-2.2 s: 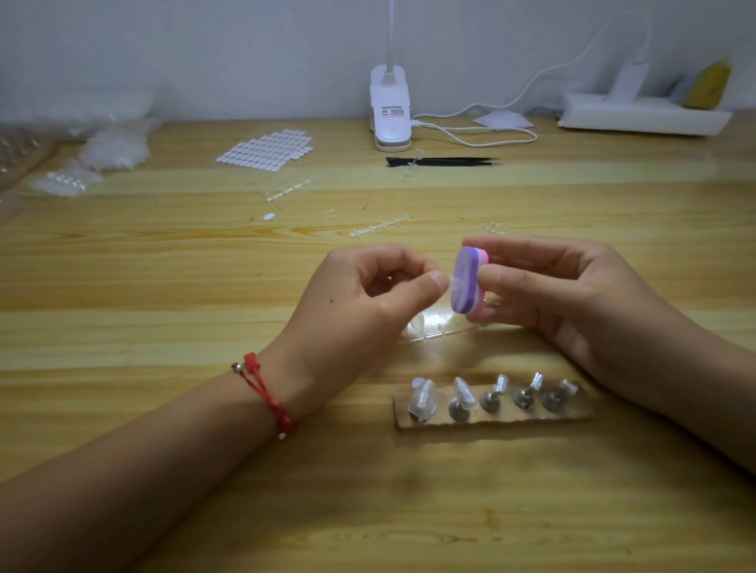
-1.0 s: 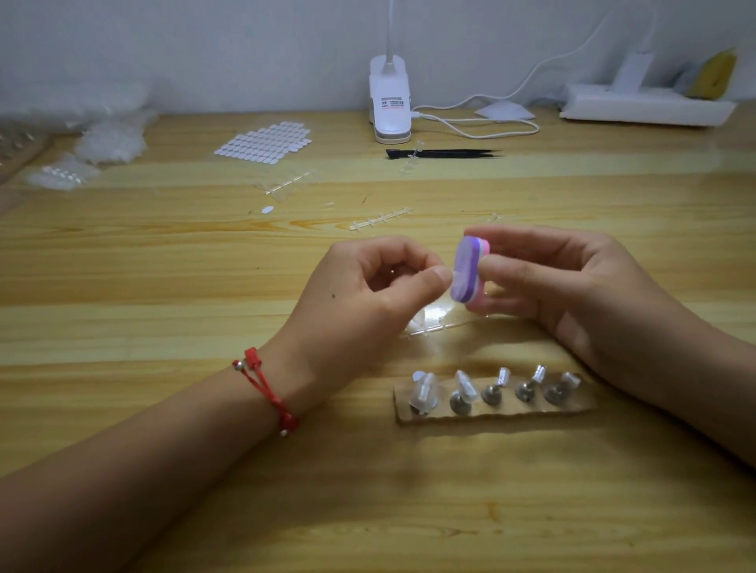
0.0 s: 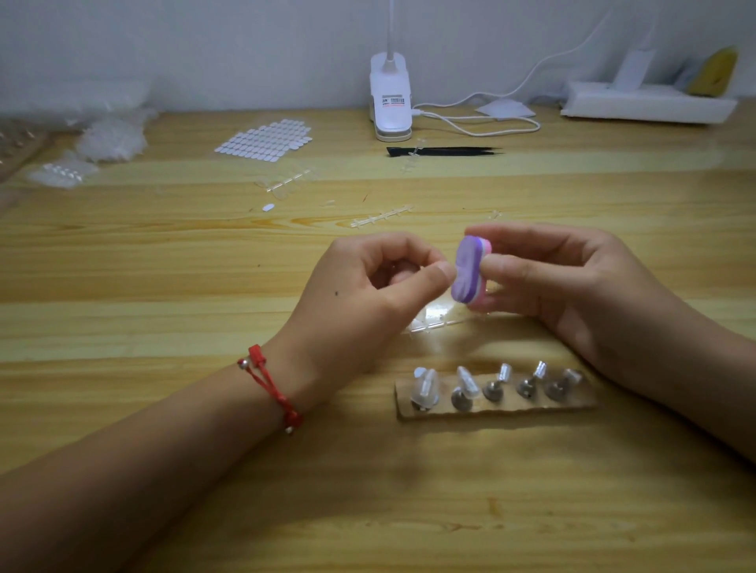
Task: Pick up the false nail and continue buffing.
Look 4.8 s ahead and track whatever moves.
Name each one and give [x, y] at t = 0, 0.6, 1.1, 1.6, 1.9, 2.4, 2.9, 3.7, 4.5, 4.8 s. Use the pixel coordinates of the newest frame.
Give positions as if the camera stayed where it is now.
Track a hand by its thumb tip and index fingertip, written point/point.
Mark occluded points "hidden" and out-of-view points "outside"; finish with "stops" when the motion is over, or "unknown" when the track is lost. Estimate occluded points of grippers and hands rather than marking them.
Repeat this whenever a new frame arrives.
purple and pink nail buffer: [470, 269] [470, 273] [467, 275] [469, 273] [462, 287] [460, 288] [466, 275] [476, 270] [477, 276] [474, 270]
clear false nail: [459, 273] [455, 264] [455, 264] [456, 264] [452, 259] [451, 260] [457, 253] [462, 274] [459, 261] [460, 262]
left hand: [452, 266]/[452, 285] [454, 262]/[446, 280] [452, 259]/[444, 280] [457, 260]/[446, 279] [453, 257]/[445, 278] [447, 258]/[443, 274] [452, 254]/[451, 267] [454, 267]/[452, 286] [456, 258]/[454, 275] [455, 258]/[454, 272]
right hand: [497, 272]/[462, 238] [498, 275]/[463, 242] [496, 278]/[460, 242] [497, 276]/[462, 239] [491, 288]/[451, 248] [488, 289]/[452, 249] [498, 278]/[472, 244] [492, 273]/[463, 241] [496, 277]/[457, 243] [501, 268]/[457, 241]

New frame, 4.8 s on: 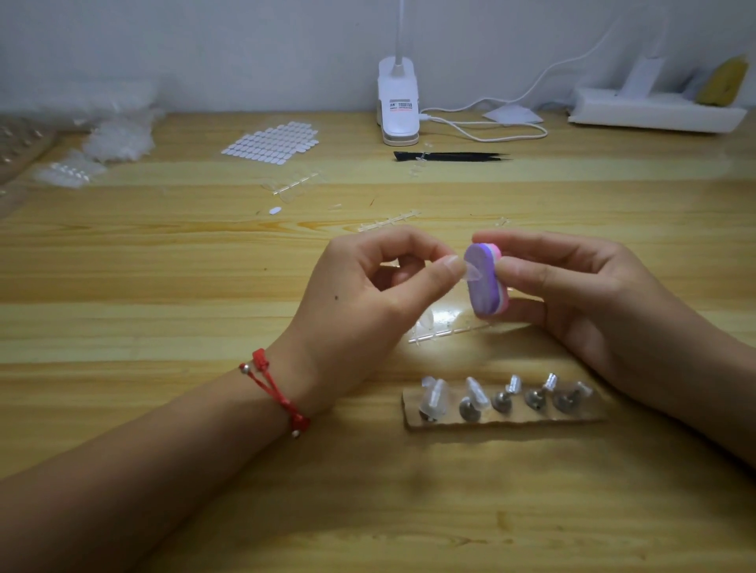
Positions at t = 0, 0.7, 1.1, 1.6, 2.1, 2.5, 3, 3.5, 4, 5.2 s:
purple and pink nail buffer: [484, 280] [477, 297] [489, 266] [487, 265] [480, 268] [487, 254] [482, 283] [480, 273] [482, 280] [500, 271]
clear false nail: [470, 271] [469, 268] [471, 275] [469, 270] [469, 262] [460, 254] [462, 255] [466, 260] [469, 263] [474, 269]
left hand: [465, 267]/[464, 281] [469, 262]/[465, 277] [462, 269]/[457, 283] [460, 264]/[457, 278] [463, 257]/[462, 271] [452, 250]/[450, 267] [453, 249]/[453, 265] [460, 256]/[462, 268] [460, 254]/[458, 268] [468, 267]/[467, 278]
right hand: [512, 279]/[467, 250] [506, 293]/[461, 262] [521, 273]/[488, 247] [522, 274]/[492, 244] [518, 285]/[483, 235] [530, 275]/[495, 230] [496, 312]/[487, 255] [513, 284]/[498, 245] [505, 299]/[494, 265] [519, 264]/[499, 233]

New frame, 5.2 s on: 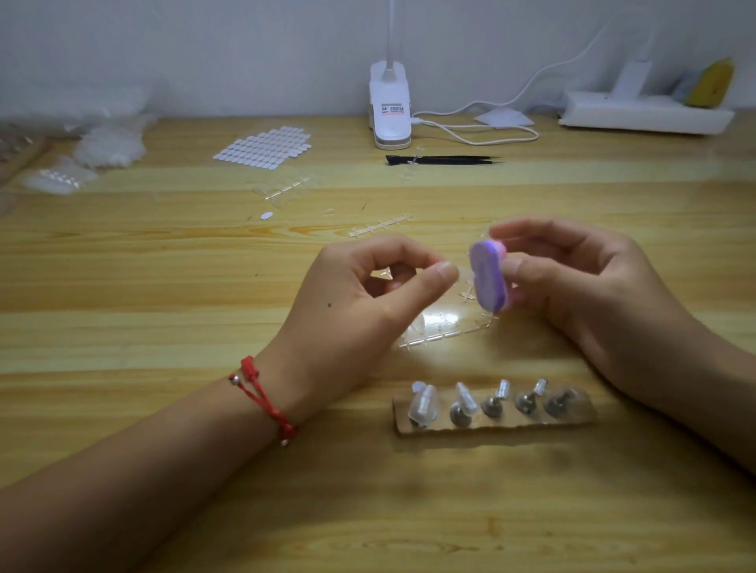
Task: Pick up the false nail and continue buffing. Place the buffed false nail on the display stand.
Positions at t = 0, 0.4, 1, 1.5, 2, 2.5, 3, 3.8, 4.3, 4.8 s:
purple and pink nail buffer: [489, 275] [498, 272] [473, 301] [486, 297] [544, 275] [559, 287] [565, 290] [569, 284] [577, 281] [563, 284]
clear false nail: [463, 274] [459, 275] [457, 267] [427, 226] [478, 275] [486, 301] [505, 383] stops
clear false nail: [417, 324] [417, 324] [417, 324] [417, 324] [417, 324] [417, 324] [417, 324] [417, 324] [417, 324] [466, 297]
clear plastic nail sprue strip: [444, 336] [444, 336] [444, 336] [444, 336] [444, 336] [444, 336] [444, 336] [444, 336] [444, 336] [500, 291]
left hand: [457, 271]/[456, 283] [455, 273]/[451, 282] [455, 267]/[452, 276] [422, 227]/[425, 235] [482, 286]/[479, 290] [512, 329]/[500, 286] [529, 418]/[535, 386] [495, 320]/[501, 283] [439, 333]/[438, 302] [477, 300]/[465, 291]
right hand: [508, 268]/[488, 237] [501, 272]/[485, 239] [481, 311]/[467, 262] [474, 298]/[472, 269] [481, 277]/[472, 288] [519, 234]/[485, 266] [527, 233]/[494, 266] [528, 229]/[504, 257] [536, 226]/[517, 251] [515, 226]/[487, 237]

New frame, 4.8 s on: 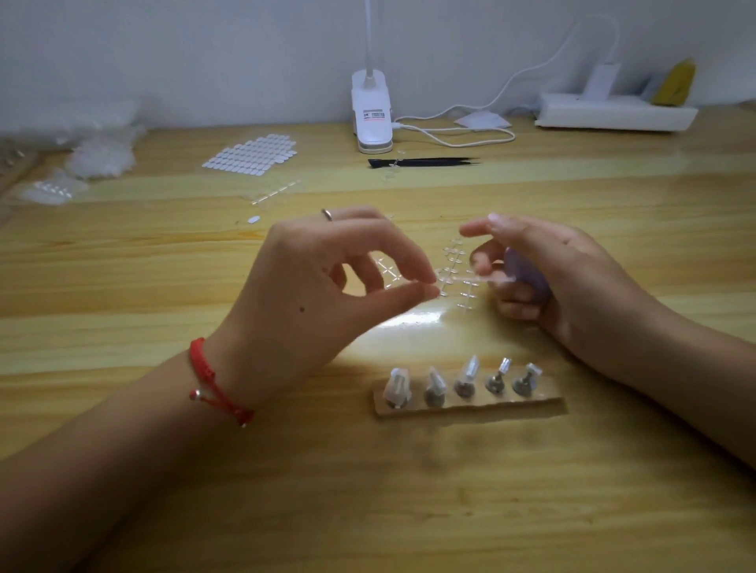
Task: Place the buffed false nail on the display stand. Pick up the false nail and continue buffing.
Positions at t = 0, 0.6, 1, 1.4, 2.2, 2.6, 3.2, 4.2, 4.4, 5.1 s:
purple and pink nail buffer: [526, 272] [527, 252] [521, 262] [521, 253] [447, 274] [444, 280] [447, 279] [456, 253] [452, 258] [452, 257]
clear false nail: [438, 287] [445, 269] [445, 274] [433, 262] [435, 280] [431, 277] stops
clear plastic nail sprue strip: [463, 279] [461, 282] [464, 309] [468, 294] [465, 323] stops
left hand: [443, 287]/[432, 280] [446, 275]/[440, 275] [441, 271]/[446, 277] [432, 255]/[434, 272] [430, 264]/[437, 296] [424, 267]/[438, 298] [422, 267]/[433, 295] [421, 258]/[428, 280] stops
right hand: [480, 220]/[456, 232] [475, 271]/[453, 227] [469, 287]/[458, 253] [456, 280]/[459, 255] [459, 262]/[426, 237] [445, 270]/[423, 242] [461, 264]/[432, 245] [477, 258]/[463, 241] stops

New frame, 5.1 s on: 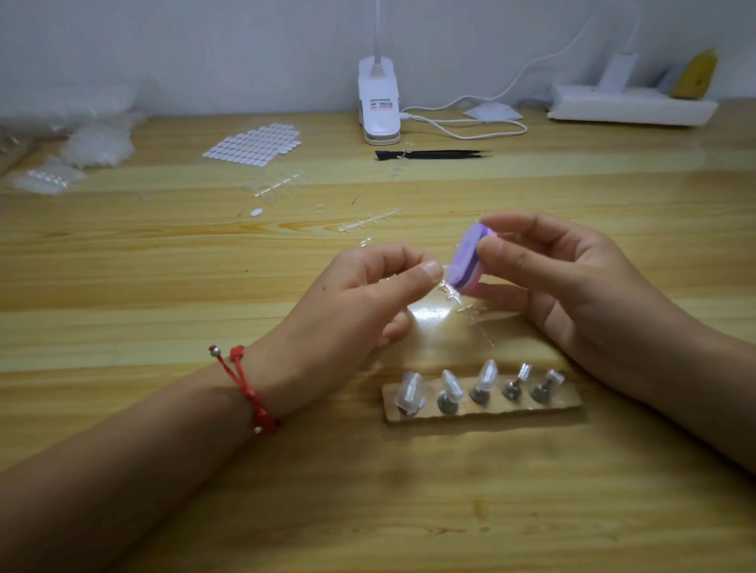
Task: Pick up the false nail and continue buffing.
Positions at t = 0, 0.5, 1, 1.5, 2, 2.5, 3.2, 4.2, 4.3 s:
purple and pink nail buffer: [469, 256] [466, 261] [475, 249] [468, 277] [460, 308] [467, 275] [470, 268] [470, 267] [492, 250]
clear false nail: [449, 272] [446, 273] [452, 278] [454, 285] [425, 251] [452, 280] [451, 281] [469, 310] [462, 294]
left hand: [440, 260]/[447, 283] [438, 260]/[446, 286] [443, 266]/[448, 292] [442, 271]/[449, 296] [422, 249]/[431, 271] [443, 267]/[445, 294] [441, 267]/[442, 290] [468, 294]/[455, 314] [468, 288]/[453, 307]
right hand: [493, 259]/[478, 235] [488, 264]/[477, 240] [500, 253]/[491, 229] [484, 267]/[452, 240] [471, 293]/[444, 267] [487, 263]/[455, 238] [493, 262]/[468, 240] [479, 254]/[459, 238] [495, 233]/[478, 220]

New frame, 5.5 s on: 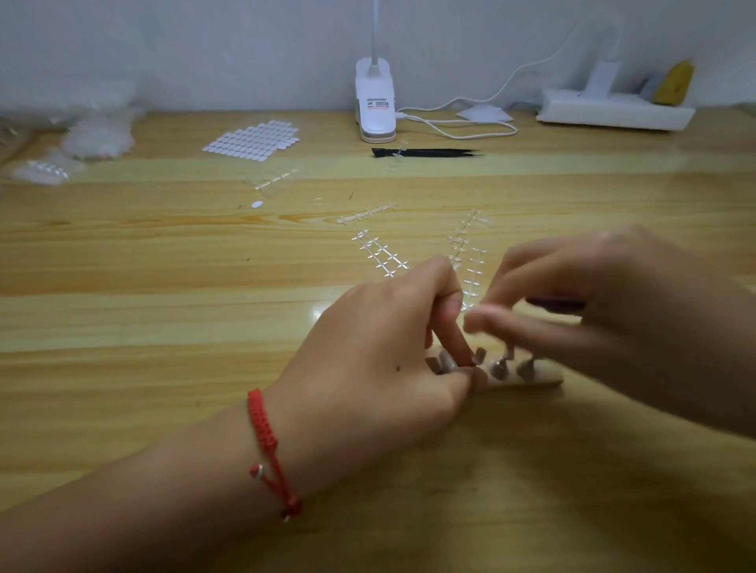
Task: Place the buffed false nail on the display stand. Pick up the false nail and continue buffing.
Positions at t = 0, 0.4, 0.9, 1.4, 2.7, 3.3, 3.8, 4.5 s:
purple and pink nail buffer: [560, 305] [594, 255] [590, 270] [580, 329] [497, 267] [506, 245] [493, 253] [452, 252]
clear false nail: hidden [480, 248] [484, 270] [476, 359] stops
clear false nail: hidden hidden hidden [403, 299] [449, 248] [436, 248] [430, 228] [444, 252]
left hand: [491, 373]/[458, 330] [490, 245]/[504, 280] [499, 268]/[497, 286] [431, 241]/[433, 257] [462, 254]/[452, 244] [449, 260]/[442, 222] [429, 218]/[432, 250] [445, 240]/[451, 272]
right hand: [465, 312]/[472, 348] [493, 249]/[482, 213] [486, 293]/[484, 252] [470, 403]/[480, 381] [436, 244]/[439, 280] [444, 256]/[427, 244] [493, 231]/[421, 214] [466, 234]/[440, 222]

